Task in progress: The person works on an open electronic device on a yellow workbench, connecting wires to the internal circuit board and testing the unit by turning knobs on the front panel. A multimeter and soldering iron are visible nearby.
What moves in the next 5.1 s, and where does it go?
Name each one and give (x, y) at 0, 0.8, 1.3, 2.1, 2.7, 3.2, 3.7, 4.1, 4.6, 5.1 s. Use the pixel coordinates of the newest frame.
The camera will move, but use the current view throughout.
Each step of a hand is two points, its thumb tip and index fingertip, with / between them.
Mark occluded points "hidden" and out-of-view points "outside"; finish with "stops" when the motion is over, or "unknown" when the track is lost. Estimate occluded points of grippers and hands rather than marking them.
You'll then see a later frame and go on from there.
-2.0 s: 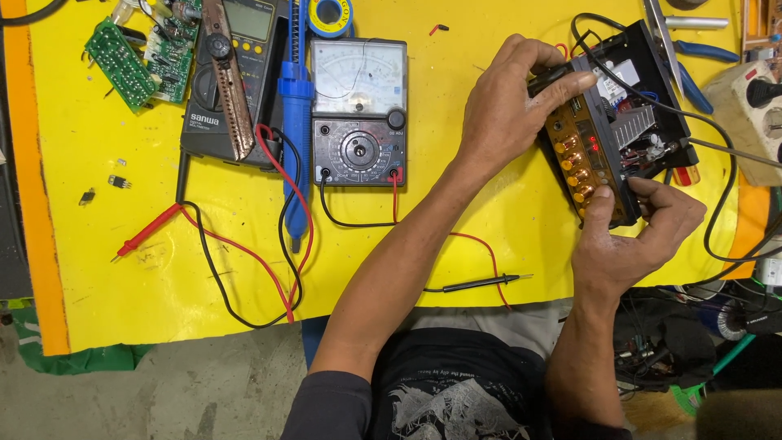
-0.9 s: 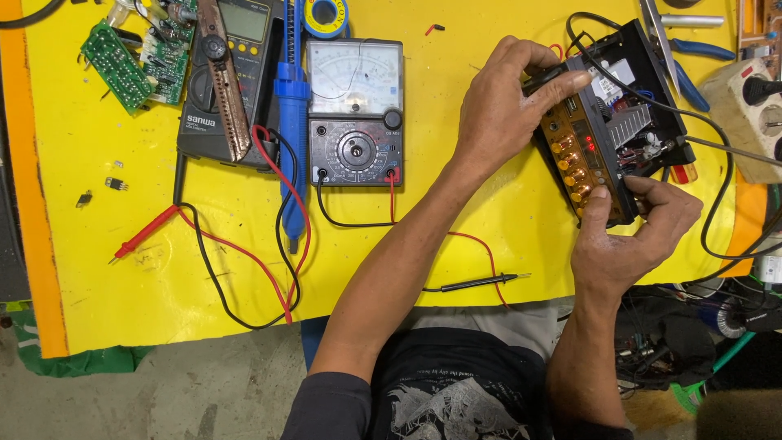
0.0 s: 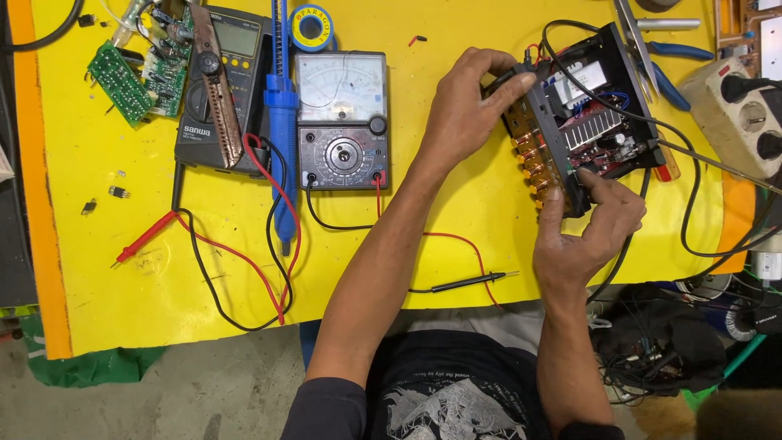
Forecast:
open black amplifier with gold front panel: (582, 120) (576, 123) (575, 122) (572, 123) (567, 124) (562, 124) (560, 126) (567, 124) (583, 122) (589, 116)
left hand: (529, 78)/(515, 65) (529, 150)/(513, 172) (535, 158)/(514, 167) (541, 181)/(526, 200) (542, 185)/(523, 214) (541, 185)/(521, 214) (533, 180)/(517, 214) (506, 168)/(516, 166) (520, 181)/(527, 176) (527, 194)/(538, 188)
right hand: (561, 188)/(587, 174) (548, 215)/(591, 197) (549, 213)/(590, 197) (548, 216)/(590, 198) (545, 214)/(587, 197) (545, 214)/(586, 196) (540, 216)/(585, 195) (555, 214)/(597, 198) (599, 205)/(641, 185) (614, 199)/(658, 177)

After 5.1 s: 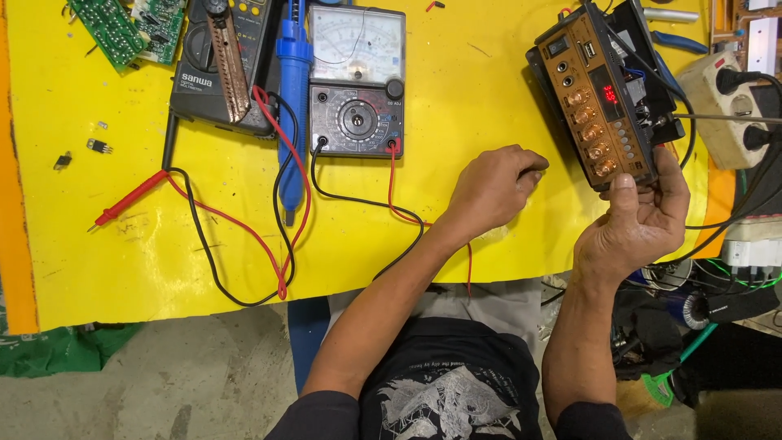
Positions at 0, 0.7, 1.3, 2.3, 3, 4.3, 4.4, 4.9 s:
left hand: (537, 172)/(545, 167) (541, 168)/(545, 168) (565, 162)/(559, 189) (593, 172)/(576, 194) (584, 173)/(573, 188) (580, 178)/(569, 184) (579, 179)/(569, 183) (570, 179)/(557, 174)
right hand: (625, 177)/(667, 156) (624, 177)/(666, 156) (620, 179)/(662, 158) (608, 183)/(646, 164) (596, 185)/(633, 168) stops

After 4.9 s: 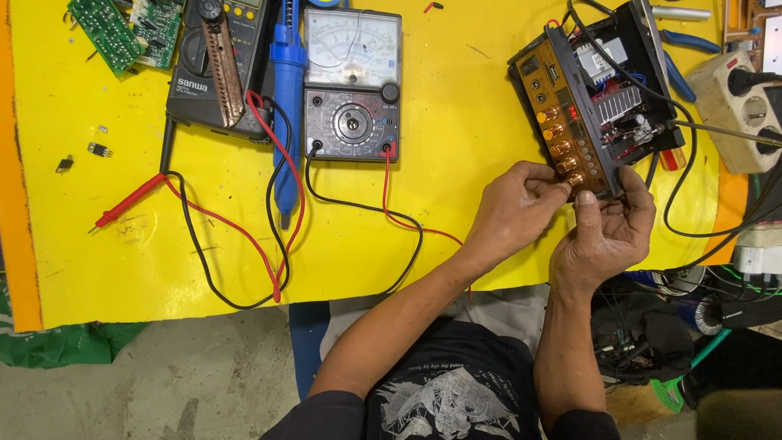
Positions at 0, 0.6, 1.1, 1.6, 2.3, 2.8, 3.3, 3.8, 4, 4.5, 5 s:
open black amplifier with gold front panel: (596, 99) (595, 99) (598, 97) (601, 98) (599, 96) (602, 95) (602, 95) (603, 96) (607, 94) (614, 90) (612, 90)
left hand: (567, 184)/(556, 178) (583, 166)/(566, 165) (562, 177)/(556, 157) (563, 181)/(558, 153) (563, 181)/(556, 151) (564, 184)/(565, 149) (563, 186)/(565, 149) (564, 187)/(563, 144) (568, 190)/(568, 143) (576, 194)/(574, 141) (575, 194)/(575, 141)
right hand: (590, 192)/(628, 173) (589, 192)/(627, 174) (593, 192)/(634, 173) (599, 191)/(637, 173) (598, 192)/(637, 173) (605, 189)/(645, 170) (605, 189)/(646, 170) (612, 189)/(653, 169) (623, 187)/(665, 165) (640, 184)/(679, 163) (636, 185)/(674, 164)

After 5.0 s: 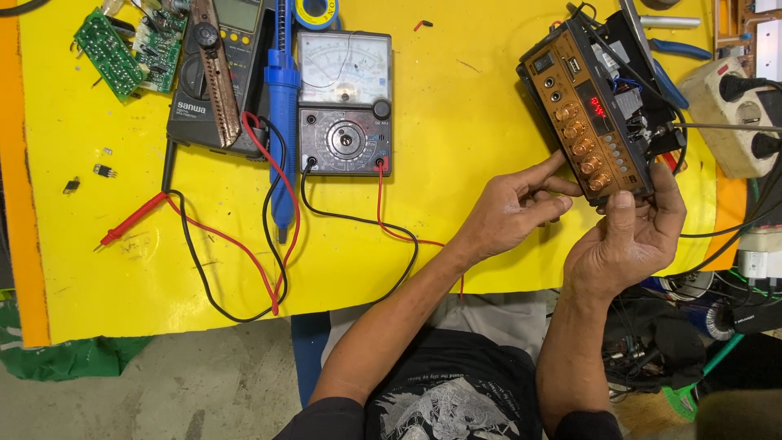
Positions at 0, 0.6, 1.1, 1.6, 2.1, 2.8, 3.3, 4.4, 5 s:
left hand: (567, 203)/(566, 151) (562, 201)/(562, 153) (553, 188)/(544, 160) (554, 191)/(544, 162) (553, 191)/(543, 161) (552, 196)/(544, 161) (552, 196)/(544, 160) (545, 186)/(547, 159) (547, 181)/(555, 161)
right hand: (626, 194)/(663, 172) (620, 200)/(654, 179) (650, 156)/(646, 144) (611, 143)/(612, 138) (617, 133)/(618, 112) (584, 140)/(599, 110) (614, 143)/(623, 118) (593, 197)/(622, 173) (573, 189)/(599, 194)

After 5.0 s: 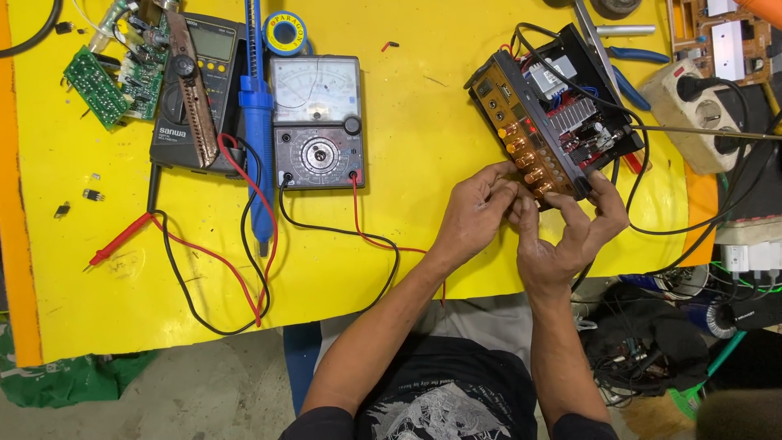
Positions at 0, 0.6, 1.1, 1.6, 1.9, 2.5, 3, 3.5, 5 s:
left hand: (512, 185)/(520, 166) (513, 192)/(521, 167) (517, 195)/(523, 171) stops
right hand: (533, 191)/(555, 195) (535, 185)/(541, 184) (535, 184)/(546, 189) (534, 186)/(543, 185) (535, 185)/(539, 184) (536, 180)/(543, 187) (550, 188)/(576, 174) (558, 167)/(576, 161) (559, 165)/(575, 162)

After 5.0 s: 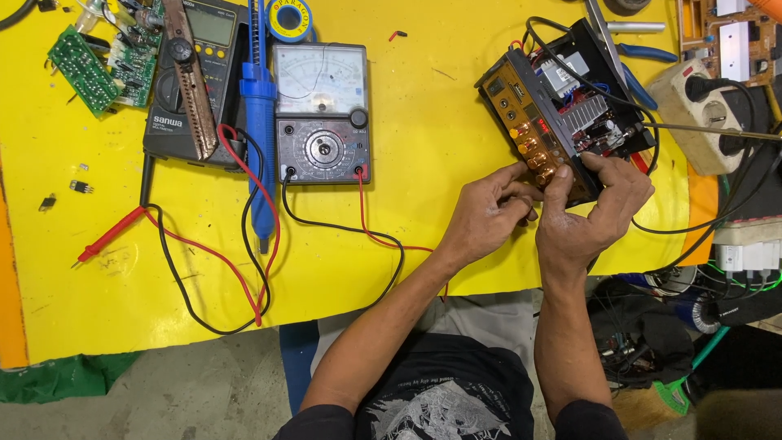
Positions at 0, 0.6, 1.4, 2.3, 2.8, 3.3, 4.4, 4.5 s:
thin metal antenna rod: (716, 131) (716, 131) (716, 131) (716, 131) (747, 144) (705, 86) (701, 72) (701, 72)
left hand: (526, 200)/(533, 164) (525, 201)/(532, 164) (525, 198)/(530, 164) (516, 194)/(519, 164) (554, 191)/(522, 168) (587, 196)/(521, 171) (589, 205)/(528, 173) (586, 209)/(526, 175)
right hand: (574, 165)/(591, 162) (573, 166)/(590, 162) (588, 170)/(600, 161) (587, 129)/(589, 120) outside outside/(777, 13) (616, 181)/(610, 175) (606, 186)/(601, 178)

